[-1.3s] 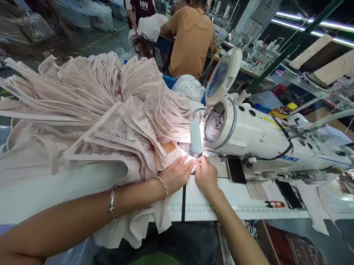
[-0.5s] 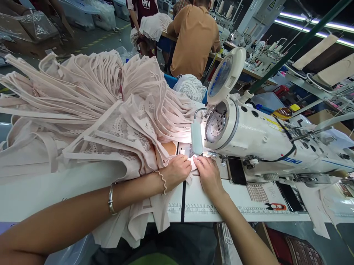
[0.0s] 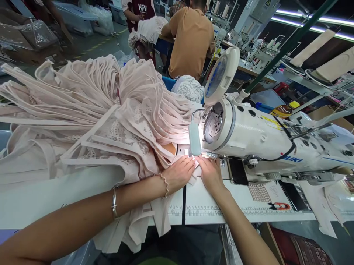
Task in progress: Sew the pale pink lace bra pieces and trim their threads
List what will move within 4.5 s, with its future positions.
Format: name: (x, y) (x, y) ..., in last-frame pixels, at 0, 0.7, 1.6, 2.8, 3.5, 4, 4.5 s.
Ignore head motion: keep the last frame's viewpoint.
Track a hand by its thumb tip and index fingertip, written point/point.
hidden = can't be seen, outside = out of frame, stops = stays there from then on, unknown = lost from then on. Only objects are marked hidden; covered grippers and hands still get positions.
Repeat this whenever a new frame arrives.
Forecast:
pale pink lace bra piece: (195, 171) (195, 169) (191, 167) (188, 160) (189, 168) stops
left hand: (191, 168)/(196, 163) (191, 165)/(194, 162) (186, 157)/(183, 163) (190, 162)/(187, 168) (182, 164)/(189, 162) (180, 161)/(189, 160) (186, 160)/(186, 165)
right hand: (203, 164)/(194, 156) (201, 162)/(194, 157) (206, 165)/(193, 159) (199, 162)/(196, 168) (204, 168)/(192, 167) (203, 167)/(193, 165) (202, 166)/(192, 159)

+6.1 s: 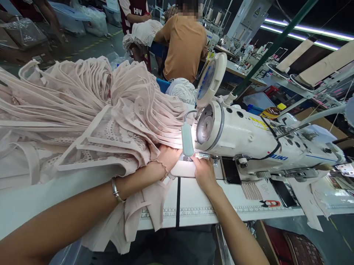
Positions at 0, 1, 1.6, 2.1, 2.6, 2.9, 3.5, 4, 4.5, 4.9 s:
pale pink lace bra piece: (157, 196) (187, 168) (185, 168) (169, 154) (171, 154) (178, 167) (185, 166) (186, 166) (171, 158) (168, 159)

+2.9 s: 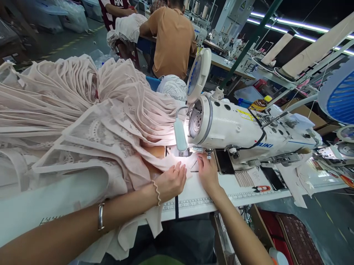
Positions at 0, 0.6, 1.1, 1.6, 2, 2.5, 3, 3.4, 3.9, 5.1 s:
pale pink lace bra piece: (173, 162) (179, 161) (181, 161) (170, 154) (168, 156) (168, 155) (185, 165) (186, 165) (186, 165) (181, 163)
left hand: (180, 175)/(186, 169) (174, 165)/(179, 159) (175, 166)/(182, 161) (173, 164)/(184, 159) (177, 169)/(185, 163) (178, 164)/(182, 162) (182, 166)/(186, 161) (181, 165)/(186, 160) (180, 163)/(185, 158) (175, 156)/(179, 156)
right hand: (199, 159)/(195, 157) (190, 165)/(188, 163) (200, 163)/(193, 160) (188, 161)/(187, 162) (189, 160)/(187, 163) (184, 166)/(182, 158) (191, 159)/(183, 154) (193, 160)/(183, 153) (193, 159)/(182, 153) (193, 159)/(182, 157)

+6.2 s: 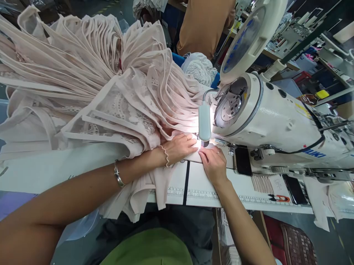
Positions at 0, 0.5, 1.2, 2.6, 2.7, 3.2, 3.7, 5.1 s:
pale pink lace bra piece: (194, 153) (197, 154) (195, 154) (195, 154) (196, 154) (194, 153) (193, 153) (193, 138)
left hand: (192, 148)/(195, 149) (194, 149)/(192, 152) (193, 147)/(195, 146) (195, 146)/(190, 151) (195, 146)/(190, 151) (192, 147)/(190, 151) (188, 147)/(194, 149) (193, 149)/(190, 140)
right hand: (201, 151)/(199, 151) (204, 149)/(202, 152) (204, 149)/(201, 151) (203, 151)/(200, 153) (204, 152)/(199, 152) (207, 154)/(196, 153) (209, 153)/(197, 153) (209, 151)/(201, 141)

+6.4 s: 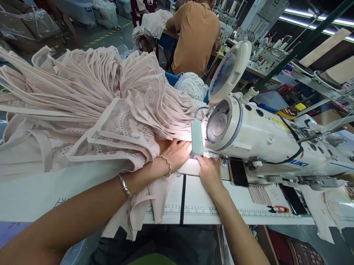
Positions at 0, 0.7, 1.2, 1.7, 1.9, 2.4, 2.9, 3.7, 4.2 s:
pale pink lace bra piece: (191, 151) (189, 145) (184, 134) hidden hidden hidden hidden hidden hidden
pale pink lace bra piece: (159, 196) (159, 196) (159, 196) (171, 181) (166, 162) (181, 154) (177, 181) (180, 163) (180, 157)
left hand: (189, 151)/(188, 155) (187, 147)/(187, 153) (183, 141)/(185, 135) (182, 150)/(186, 152) (166, 187)/(161, 191) (180, 160)/(178, 165) (177, 174)/(183, 179) (197, 176)/(200, 170) (188, 163)/(188, 161)
right hand: (206, 164)/(195, 154) (204, 164)/(195, 153) (203, 162)/(195, 153) (195, 163)/(192, 157) (181, 180)/(180, 180) (222, 157)/(222, 155) (201, 164)/(203, 168) (208, 165)/(208, 166) (198, 163)/(200, 167)

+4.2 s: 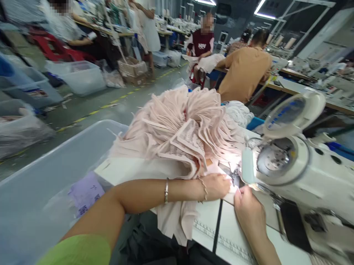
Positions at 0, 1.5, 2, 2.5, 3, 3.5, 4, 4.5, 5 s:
pale pink lace bra piece: (222, 177) (230, 194) (233, 192) (234, 195) (234, 193) (233, 193) (232, 193) (227, 191) (226, 190)
left hand: (224, 186)/(224, 184) (230, 191)/(226, 189) (230, 196)/(235, 191) (229, 195)/(235, 189) (229, 191)/(235, 188) (229, 188)/(232, 187) (227, 187)/(233, 185) (224, 180)/(226, 180) (224, 184)/(228, 184)
right hand: (235, 189)/(237, 195) (232, 196)/(230, 189) (243, 194)/(232, 181) (242, 194)/(229, 180) (243, 194)/(229, 182) (243, 193)/(229, 180) (241, 191)/(229, 178) (242, 193)/(229, 182) (238, 191)/(233, 188)

